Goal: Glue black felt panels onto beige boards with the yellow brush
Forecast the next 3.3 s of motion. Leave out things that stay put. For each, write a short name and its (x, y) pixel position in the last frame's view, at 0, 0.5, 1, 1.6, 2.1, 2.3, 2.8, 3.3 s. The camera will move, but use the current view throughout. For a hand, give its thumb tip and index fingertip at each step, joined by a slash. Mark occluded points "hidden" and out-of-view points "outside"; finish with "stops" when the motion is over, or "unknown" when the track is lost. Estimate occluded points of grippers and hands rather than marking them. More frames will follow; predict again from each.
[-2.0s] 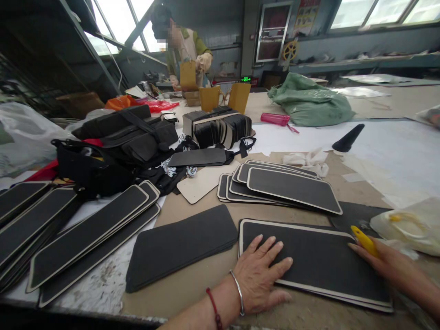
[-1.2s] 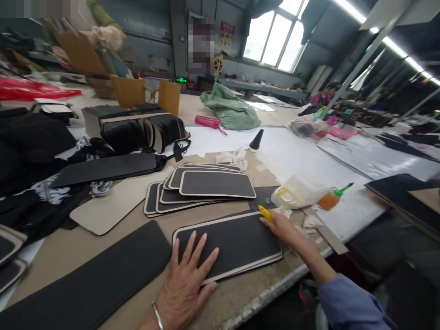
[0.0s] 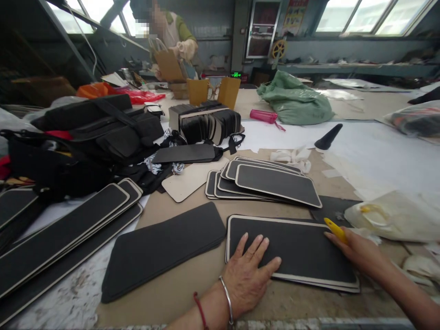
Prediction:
yellow glue brush: (340, 234) (372, 239) (359, 255) (304, 255) (253, 247) (251, 230) (250, 228) (196, 241)
left hand: (269, 280)/(279, 259) (266, 275)/(278, 255) (266, 263)/(277, 255) (275, 256)/(276, 256) (268, 240)/(264, 254) (265, 231)/(263, 242) (261, 234)/(263, 232) (202, 244)/(211, 242)
right hand: (323, 232)/(333, 240) (352, 233)/(356, 239) (339, 243)/(339, 236) (292, 263)/(288, 245) (270, 286)/(257, 266) (287, 256)/(288, 228) (296, 243)/(300, 220) (254, 241)/(257, 215)

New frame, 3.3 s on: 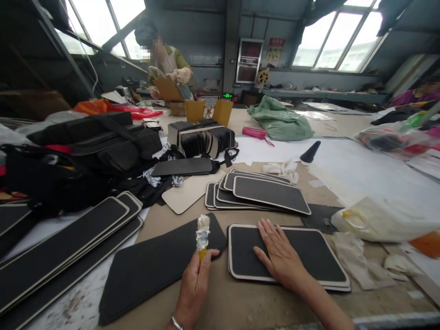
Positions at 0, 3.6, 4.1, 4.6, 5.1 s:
yellow glue brush: (202, 250) hidden (92, 251) (105, 251) (115, 251)
beige board faced with black felt: (285, 255) hidden (168, 253) (212, 239) (195, 251)

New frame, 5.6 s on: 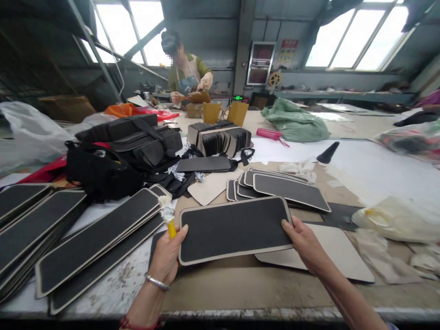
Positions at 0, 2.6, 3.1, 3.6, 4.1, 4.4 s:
yellow glue brush: (170, 225) (238, 161) (265, 230) (249, 237) (185, 224) (183, 227)
beige board faced with black felt: (237, 229) (286, 186) (282, 187) stops
left hand: (192, 226)/(187, 224) (246, 163)/(245, 166) (269, 247)/(267, 253) (229, 264)/(230, 250) (171, 281)/(165, 257) (170, 280)/(164, 257)
right hand: (281, 220)/(276, 221) (322, 181)/(322, 187) (273, 248)/(257, 238) (253, 240)/(247, 236) (175, 223)/(180, 225) (175, 226)/(181, 227)

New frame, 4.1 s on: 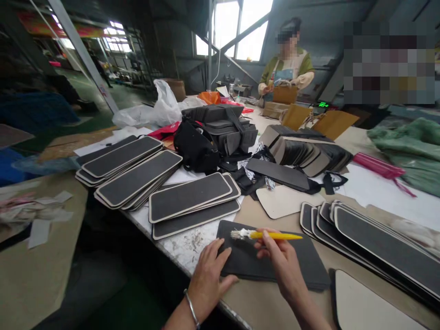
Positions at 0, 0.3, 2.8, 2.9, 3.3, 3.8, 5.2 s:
yellow glue brush: (267, 236) (260, 236) outside outside outside (321, 281) (358, 280)
right hand: (262, 231)/(256, 231) (256, 230)/(253, 232) outside unknown

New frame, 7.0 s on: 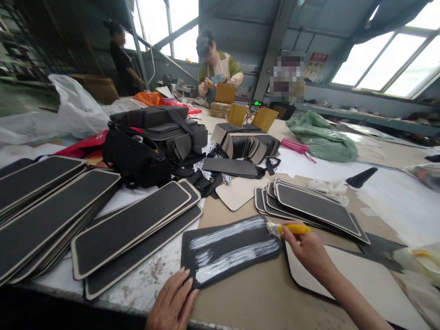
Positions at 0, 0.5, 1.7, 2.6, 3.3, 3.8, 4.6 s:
yellow glue brush: (287, 229) (257, 248) (303, 233) (281, 216) (224, 231) (284, 238) (279, 231)
right hand: (286, 227)/(284, 225) (249, 250)/(246, 249) (295, 230)/(295, 230) (282, 214)/(279, 214) (220, 229)/(218, 231) (281, 235)/(276, 237) (280, 234)/(280, 237)

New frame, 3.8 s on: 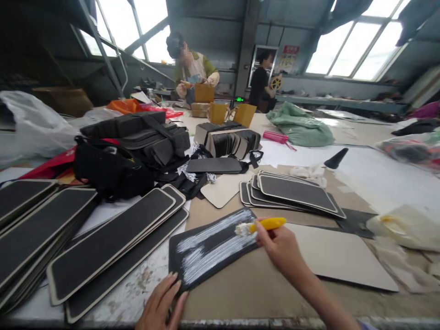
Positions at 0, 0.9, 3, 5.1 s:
yellow glue brush: (260, 225) (261, 220) (250, 201) (379, 257)
black felt panel: (214, 247) (214, 247) (219, 239) (320, 257)
right hand: (255, 223)/(253, 226) (262, 223)/(262, 225) (234, 211)/(245, 220) (372, 255)/(365, 258)

